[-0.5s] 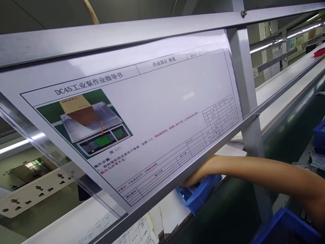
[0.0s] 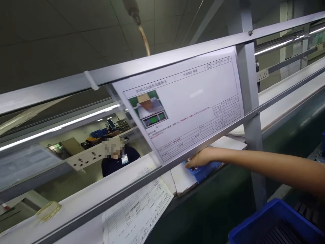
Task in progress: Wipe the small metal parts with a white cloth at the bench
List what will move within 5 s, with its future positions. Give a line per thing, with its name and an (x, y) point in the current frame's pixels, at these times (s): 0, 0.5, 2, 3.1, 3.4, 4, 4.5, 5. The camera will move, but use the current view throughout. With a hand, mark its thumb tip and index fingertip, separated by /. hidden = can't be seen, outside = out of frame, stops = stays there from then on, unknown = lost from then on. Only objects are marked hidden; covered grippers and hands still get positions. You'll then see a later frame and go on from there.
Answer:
small metal scissors: hidden (198, 228) outside outside outside outside hidden hidden
right hand: (187, 167)/(193, 169) (208, 230)/(206, 228) outside outside outside outside unknown

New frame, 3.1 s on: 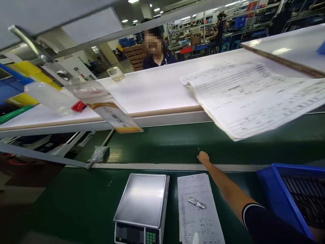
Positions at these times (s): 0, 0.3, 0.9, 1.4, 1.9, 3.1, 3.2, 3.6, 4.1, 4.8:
white cloth gloves: (201, 243) (185, 243) outside outside hidden hidden hidden hidden hidden hidden
small metal scissors: (199, 152) (202, 158) (250, 229) outside outside hidden hidden hidden hidden hidden
right hand: (196, 157)/(198, 156) (202, 164)/(204, 164) (241, 243)/(241, 236) unknown

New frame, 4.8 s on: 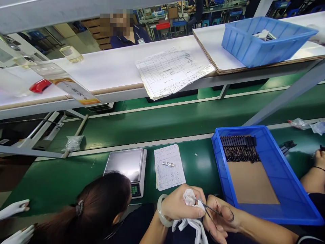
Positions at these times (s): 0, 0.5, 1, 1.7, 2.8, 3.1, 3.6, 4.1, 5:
white cloth gloves: (192, 213) (181, 176) (182, 151) (188, 159) (183, 168) (183, 168) (184, 168) (185, 168) (186, 166)
small metal scissors: (216, 212) (213, 171) (209, 150) (203, 148) (198, 165) (199, 163) (201, 167) (205, 167) (204, 168)
left hand: (206, 215)/(198, 210) (181, 157)/(180, 164) (179, 137)/(182, 138) (192, 153)/(190, 162) (184, 158)/(181, 164) (186, 158)/(186, 164) (188, 161)/(186, 165) (190, 161)/(188, 164) (191, 158)/(188, 164)
right hand: (227, 208)/(215, 239) (207, 178)/(208, 181) (200, 148)/(201, 141) (195, 150)/(199, 151) (201, 173)/(191, 177) (201, 169)/(192, 178) (208, 165)/(203, 183) (212, 162)/(202, 186) (208, 170)/(207, 183)

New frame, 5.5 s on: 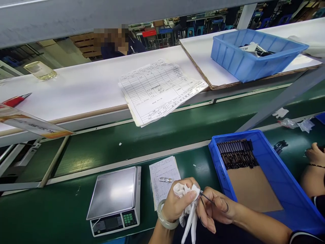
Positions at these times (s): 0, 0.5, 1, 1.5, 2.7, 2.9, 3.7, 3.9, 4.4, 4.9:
white cloth gloves: (189, 203) (189, 206) (188, 210) (189, 208) (191, 169) (203, 179) (184, 167) (184, 165) (196, 172) (201, 189)
small metal scissors: (211, 201) (213, 204) (212, 213) (211, 209) (214, 177) (211, 173) (215, 172) (214, 173) (210, 172) (211, 182)
left hand: (196, 193)/(193, 199) (198, 198)/(192, 203) (201, 207)/(196, 210) (201, 205)/(193, 208) (198, 164)/(196, 164) (212, 172)/(211, 173) (197, 170)/(196, 167) (199, 168)/(196, 167) (197, 157)/(196, 162) (200, 163)/(201, 166)
right hand: (218, 197)/(205, 225) (221, 201)/(210, 227) (221, 212)/(211, 233) (219, 204)/(213, 229) (208, 180)/(213, 183) (208, 177)/(210, 176) (213, 176)/(212, 177) (212, 178)/(210, 179) (211, 176)/(206, 175) (215, 189)/(207, 188)

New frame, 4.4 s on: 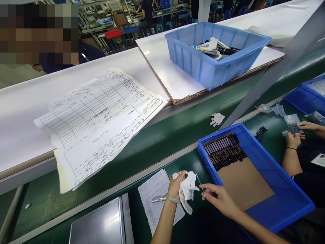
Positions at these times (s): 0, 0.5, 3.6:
white cloth gloves: (187, 188) (192, 218) hidden
small metal scissors: (201, 186) (202, 206) hidden
left hand: (185, 171)/(186, 175) (186, 186)/(189, 185) outside
right hand: (202, 192)/(198, 190) (207, 218)/(198, 214) unknown

